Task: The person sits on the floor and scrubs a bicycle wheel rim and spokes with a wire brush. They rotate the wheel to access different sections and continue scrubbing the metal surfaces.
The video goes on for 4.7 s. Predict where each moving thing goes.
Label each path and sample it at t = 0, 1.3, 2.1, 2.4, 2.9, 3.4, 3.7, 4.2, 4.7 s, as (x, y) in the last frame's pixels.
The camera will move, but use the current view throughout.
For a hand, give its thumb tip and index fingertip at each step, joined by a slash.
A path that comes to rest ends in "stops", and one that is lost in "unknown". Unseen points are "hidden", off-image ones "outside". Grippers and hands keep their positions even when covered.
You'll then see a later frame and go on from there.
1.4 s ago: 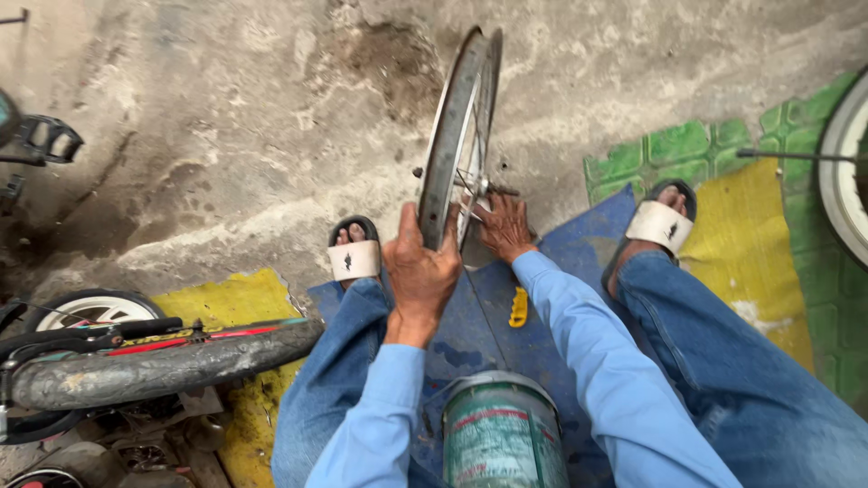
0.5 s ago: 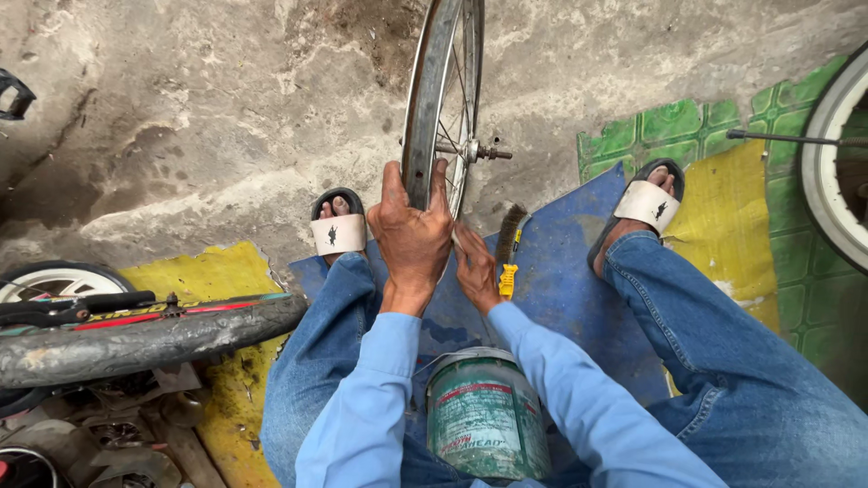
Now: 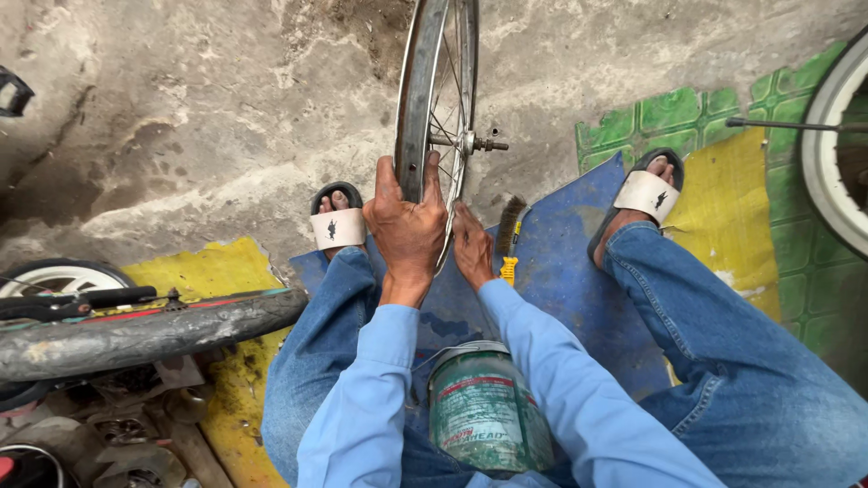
bare metal spoked bicycle wheel: (439, 125) (442, 120) (414, 133) (436, 127) (429, 129) (428, 133) (430, 132) (415, 128) (410, 128)
round brown and white sanding disc: hidden hidden hidden hidden (445, 248) (445, 251) (448, 245) (447, 210) (457, 199)
left hand: (437, 158)/(414, 175) (438, 161)/(415, 175) (404, 154)/(390, 172) (434, 158)/(414, 174) (423, 153)/(402, 176) (423, 155)/(402, 172) (423, 153)/(399, 169) (400, 148)/(389, 166) (392, 146)/(381, 161)
right hand: (455, 219)/(455, 203) (448, 227)/(448, 205) (461, 209)/(458, 191) (453, 232)/(449, 215) (452, 253)/(446, 238) (451, 257)/(445, 242) (454, 253)/(449, 236) (447, 199)/(448, 185) (454, 207)/(456, 183)

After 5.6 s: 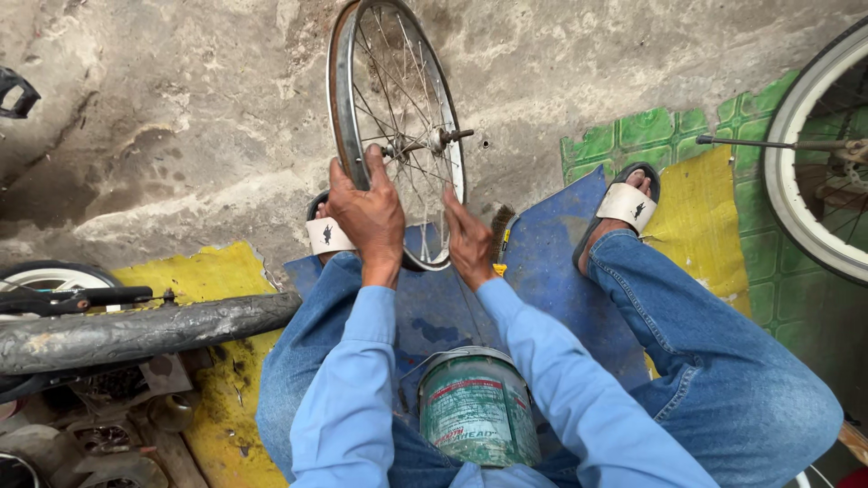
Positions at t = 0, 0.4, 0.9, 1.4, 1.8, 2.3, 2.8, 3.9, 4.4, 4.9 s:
bare metal spoked bicycle wheel: (399, 136) (402, 130) (405, 132) (419, 128) stops
round brown and white sanding disc: (448, 198) (446, 193) (418, 237) (435, 213) (433, 225) (426, 243) (421, 243) (439, 191) (426, 220) (431, 190)
left hand: (375, 146)/(370, 165) (379, 146)/(372, 162) (385, 142)/(374, 160) (410, 148)/(399, 159) (402, 146)/(391, 157) (403, 149)/(392, 162) (401, 145)/(390, 157) (394, 143)/(386, 160) (397, 146)/(389, 162) (400, 146)/(385, 155)
right hand: (448, 209)/(447, 188) (446, 202)/(441, 183) (428, 243)/(419, 228) (438, 244)/(415, 231) (433, 240)/(408, 227) (439, 245)/(409, 247) (433, 249)/(413, 236) (441, 208)/(435, 187) (426, 219)/(416, 204) (435, 208)/(414, 200)

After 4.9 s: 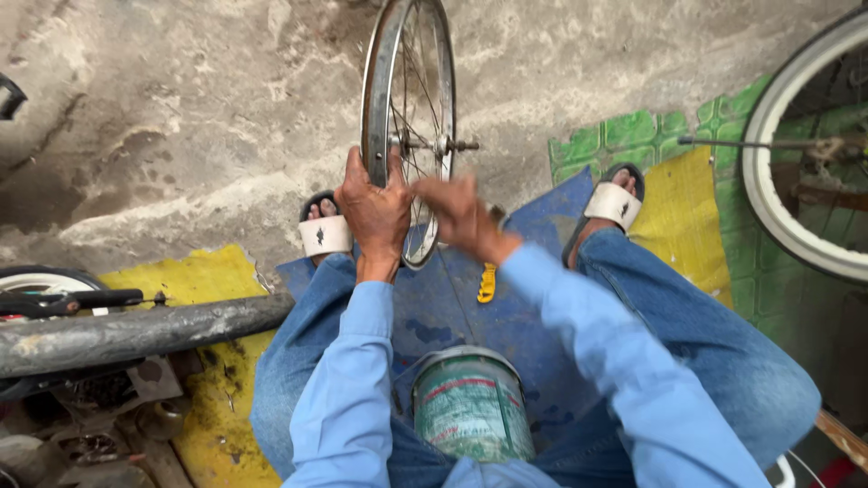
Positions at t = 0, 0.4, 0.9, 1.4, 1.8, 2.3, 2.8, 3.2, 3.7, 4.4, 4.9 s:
bare metal spoked bicycle wheel: (411, 131) (401, 133) (401, 131) (415, 134) (435, 157) (493, 233) (490, 277) (489, 289) (467, 281) (447, 253) (444, 239)
round brown and white sanding disc: (423, 190) (441, 214) (437, 190) (437, 230) (451, 271) (552, 249) (556, 283) (550, 295) (523, 330) (497, 290) (469, 283)
left hand: (394, 146)/(379, 155) (383, 140)/(374, 156) (384, 136)/(376, 149) (405, 143)/(394, 152) (423, 173)/(408, 166) (520, 283)/(498, 265) (531, 333)/(512, 308) (475, 342)/(429, 325) (446, 306)/(434, 297) (405, 231)/(385, 241) (423, 226)/(403, 234)
right hand: (427, 208)/(407, 199) (421, 209)/(411, 188) (442, 199)/(438, 184) (442, 231)/(438, 217) (450, 283)/(436, 265) (567, 237)/(551, 228) (550, 265)/(543, 253) (545, 274)/(541, 269) (537, 301)/(526, 292) (493, 298)/(487, 276) (469, 294)/(467, 271)

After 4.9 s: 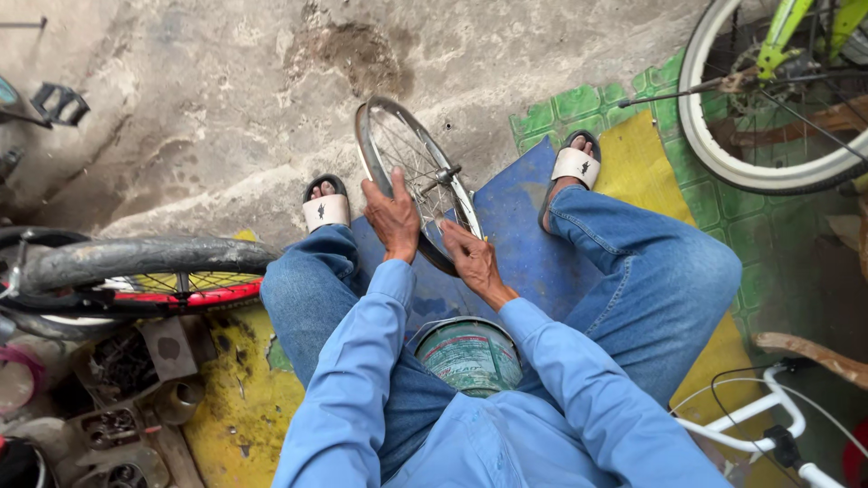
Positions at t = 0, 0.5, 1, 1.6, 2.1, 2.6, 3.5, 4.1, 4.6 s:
round brown and white sanding disc: (446, 228) (449, 240) (443, 237) (438, 246) (441, 252) (438, 231) (441, 254) (435, 242) (441, 220)
left hand: (398, 167)/(384, 182) (409, 178)/(394, 191) (415, 181)/(399, 197) (406, 185)/(390, 197) (414, 186)/(399, 200) (411, 185)/(394, 198) (404, 179)/(389, 194) stops
right hand: (447, 235)/(444, 220) (443, 243)/(458, 231) (441, 222)/(450, 230) (437, 230)/(447, 236) (435, 233)/(445, 242) (436, 226)/(444, 233) (431, 229)/(428, 234) (438, 229)/(434, 233) (440, 207)/(445, 217)

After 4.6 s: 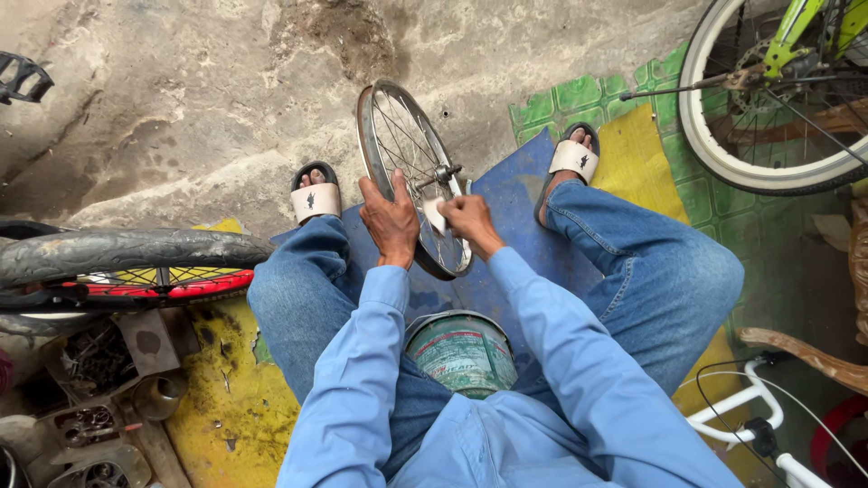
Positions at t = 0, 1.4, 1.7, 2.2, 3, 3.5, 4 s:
round brown and white sanding disc: (437, 213) (428, 212) (450, 203) (412, 178) (401, 177) (429, 144) (439, 144)
left hand: (398, 171)/(384, 185) (405, 171)/(388, 186) (404, 168)/(386, 183) (397, 159)/(391, 178) (377, 156)/(376, 163) (389, 158)/(391, 165) (401, 156)/(402, 165)
right hand: (436, 199)/(441, 209) (424, 208)/(431, 216) (451, 196)/(453, 208) (417, 183)/(410, 167) (411, 179)/(400, 167) (431, 139)/(428, 131) (445, 138)/(440, 133)

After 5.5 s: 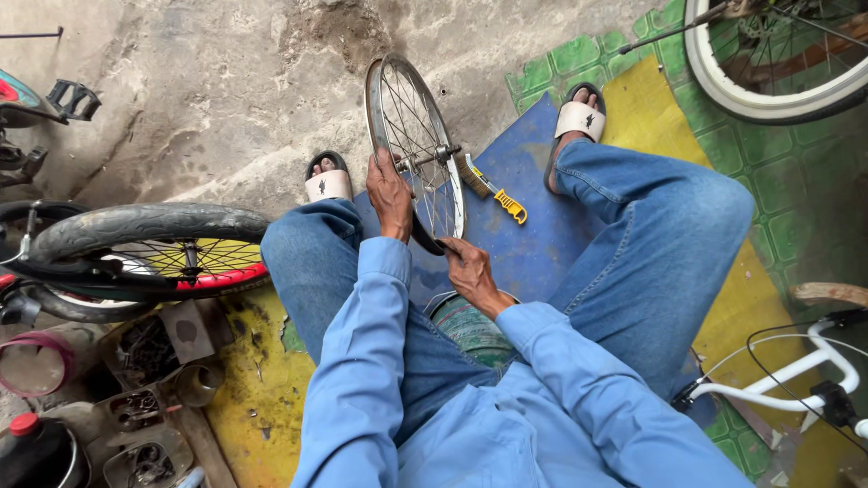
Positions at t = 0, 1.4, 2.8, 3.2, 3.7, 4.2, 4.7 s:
bare metal spoked bicycle wheel: (415, 155) (415, 155) (413, 155) (415, 154) (418, 155) (418, 155) (432, 128)
round brown and white sanding disc: (445, 245) (465, 241) (442, 243) (448, 244) (441, 170) (447, 200) (481, 130)
left hand: (380, 147)/(398, 158) (381, 150)/(395, 162) (376, 148)/(393, 160) (381, 148)/(393, 158) (387, 149)/(397, 159) (392, 154)/(400, 160) (414, 88)/(428, 107)
right hand: (447, 248)/(438, 236) (460, 228)/(454, 234) (448, 251)/(440, 238) (448, 247)/(442, 233) (442, 180)/(434, 160) (446, 205)/(439, 188) (485, 136)/(473, 125)

